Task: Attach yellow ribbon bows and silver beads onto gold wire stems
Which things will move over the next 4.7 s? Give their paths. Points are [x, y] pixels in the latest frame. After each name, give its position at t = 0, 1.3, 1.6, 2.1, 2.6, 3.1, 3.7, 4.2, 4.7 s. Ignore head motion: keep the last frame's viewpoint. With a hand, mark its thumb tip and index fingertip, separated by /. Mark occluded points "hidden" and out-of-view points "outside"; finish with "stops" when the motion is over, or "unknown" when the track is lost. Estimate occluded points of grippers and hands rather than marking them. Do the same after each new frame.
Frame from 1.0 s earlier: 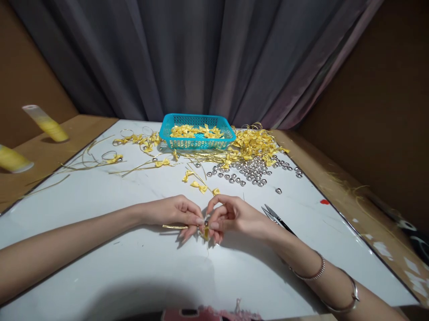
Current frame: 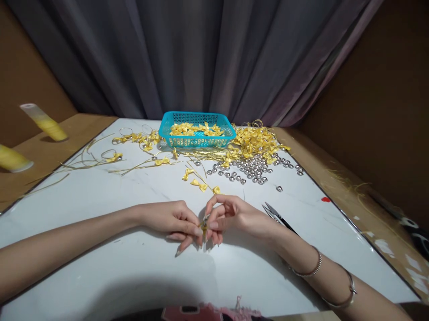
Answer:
gold wire stem: [204, 224] [206, 226] [205, 223] [205, 230] stops
left hand: [205, 234]/[201, 253] [204, 226]/[201, 242] [202, 221]/[198, 236] [200, 215]/[196, 229] [201, 234]/[201, 250] [203, 237]/[203, 252] [204, 238]/[200, 253] [207, 231]/[206, 251] [204, 233]/[205, 251]
right hand: [209, 228]/[210, 217] [205, 230]/[208, 227] [208, 228]/[210, 219] [211, 232]/[212, 218] [210, 239]/[212, 225] [210, 238]/[212, 224] [205, 236]/[207, 231] [205, 232]/[206, 226] [211, 232]/[206, 223]

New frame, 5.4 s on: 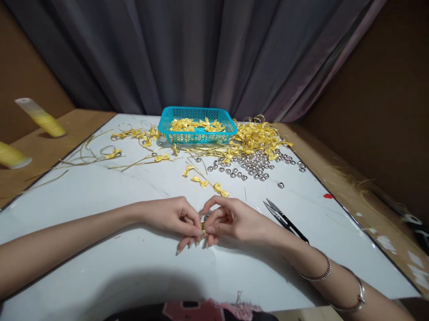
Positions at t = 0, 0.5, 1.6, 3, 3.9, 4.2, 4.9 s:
yellow ribbon bow with silver bead: hidden [203, 228] [207, 223] [217, 222] [217, 222] [217, 222] [230, 194]
gold wire stem: [204, 233] [198, 228] [208, 219] [207, 245] [241, 222] [253, 214] [246, 221]
left hand: [203, 234]/[199, 248] [207, 223]/[206, 245] [208, 223]/[203, 238] [204, 246]/[201, 259] [223, 212]/[222, 221] [224, 216]/[235, 213] [234, 187]/[231, 190]
right hand: [204, 231]/[204, 217] [206, 225]/[208, 214] [219, 220]/[210, 214] [220, 237]/[206, 249] [236, 216]/[224, 226] [271, 214]/[257, 221] [266, 223]/[252, 234]

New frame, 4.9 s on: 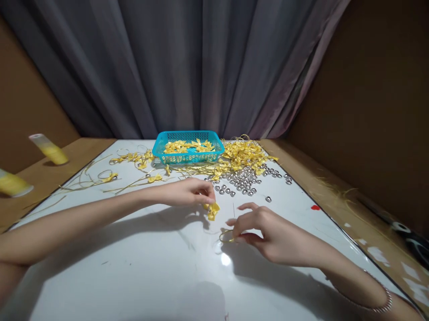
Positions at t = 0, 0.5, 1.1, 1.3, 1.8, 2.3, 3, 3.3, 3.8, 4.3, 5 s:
yellow ribbon bow with silver bead: [211, 210] [205, 196] [213, 205] [211, 208] [210, 208] [211, 209] [201, 230] [204, 227] [207, 227] [199, 232] [202, 237]
gold wire stem: [227, 236] [217, 212] [215, 214] [213, 217] [213, 217] [214, 215] [205, 235] [207, 232] [212, 217] [208, 214] hidden
left hand: [215, 203]/[213, 206] [213, 197]/[212, 194] [212, 194]/[215, 209] [211, 209]/[211, 212] [205, 207]/[205, 217] [202, 208]/[207, 213] [204, 226]/[218, 222] [205, 223]/[213, 219] [201, 209]/[207, 208] [207, 242]/[199, 226] [201, 240]/[198, 247]
right hand: [246, 237]/[232, 249] [233, 215]/[225, 226] [222, 209]/[215, 215] [220, 213]/[215, 217] [221, 212]/[219, 215] [223, 211]/[220, 214] [210, 232]/[208, 242] [214, 231]/[210, 239] [214, 218]/[211, 222] [215, 213]/[211, 215] [243, 175]/[242, 175]

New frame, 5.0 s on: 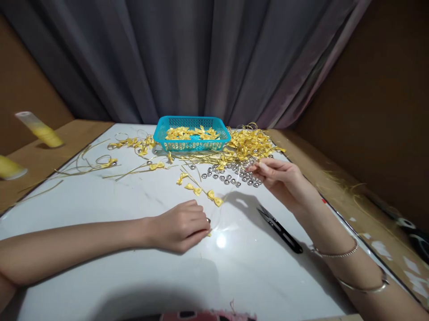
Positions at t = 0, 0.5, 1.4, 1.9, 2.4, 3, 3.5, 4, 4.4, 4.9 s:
yellow ribbon bow with silver bead: [208, 227] [194, 226] stops
left hand: [208, 230]/[204, 237] [209, 216]/[209, 205] [215, 243]/[211, 248] [213, 239]/[209, 248] [213, 241]/[211, 249] [212, 239]/[210, 248] [214, 241]/[208, 249] [208, 245]/[211, 244] [212, 246]/[209, 250] [213, 245]/[206, 250]
right hand: [257, 165]/[255, 165] [232, 208]/[229, 212] [218, 239]/[217, 247] [221, 237]/[218, 240] [221, 241]/[219, 225] [219, 243]/[215, 245] [219, 240]/[213, 246] [222, 239]/[217, 249] [224, 243]/[219, 254] [222, 243]/[214, 249]

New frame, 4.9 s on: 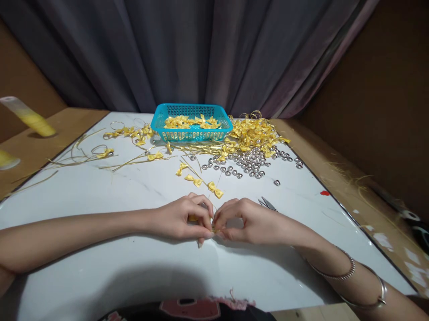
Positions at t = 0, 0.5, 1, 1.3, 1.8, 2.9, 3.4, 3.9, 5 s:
yellow ribbon bow with silver bead: [193, 218] [193, 218] [193, 218] [196, 225] [209, 202] [218, 185] [221, 178] [223, 200] [224, 199]
gold wire stem: [214, 229] [212, 221] [216, 208] [226, 215] [215, 233] [216, 194] [220, 193] [218, 206] [223, 210]
left hand: [213, 236]/[206, 242] [213, 231]/[206, 236] [208, 205]/[214, 203] [203, 231]/[206, 224] [219, 201]/[219, 198] [212, 182]/[215, 179] [186, 209]/[191, 215] [221, 191]/[208, 206] [222, 205]/[213, 216]
right hand: [223, 235]/[215, 240] [221, 229]/[213, 235] [226, 215]/[217, 220] [237, 221]/[232, 229] [230, 241]/[220, 248] [221, 198]/[218, 208] [226, 195]/[221, 204] [227, 209]/[223, 220] [232, 204]/[223, 211]

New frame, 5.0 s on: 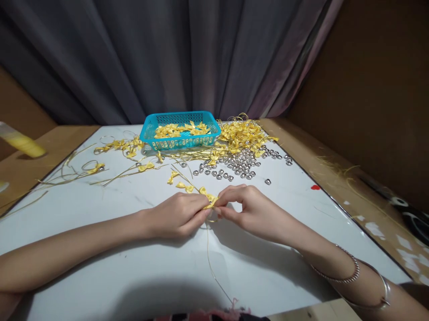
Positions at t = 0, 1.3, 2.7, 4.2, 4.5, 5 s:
yellow ribbon bow with silver bead: [210, 204] [210, 212] [210, 215] [205, 197] [203, 195] [204, 199]
gold wire stem: [210, 215] [209, 219] [213, 225] [203, 208] stops
left hand: [209, 210]/[202, 222] [210, 209]/[199, 221] [208, 209]/[197, 226] [206, 196]/[196, 210] stops
right hand: [220, 208]/[211, 216] [222, 210]/[213, 214] [215, 215]/[215, 211] [213, 209]/[212, 210] [233, 191]/[239, 200] [248, 154]/[240, 145]

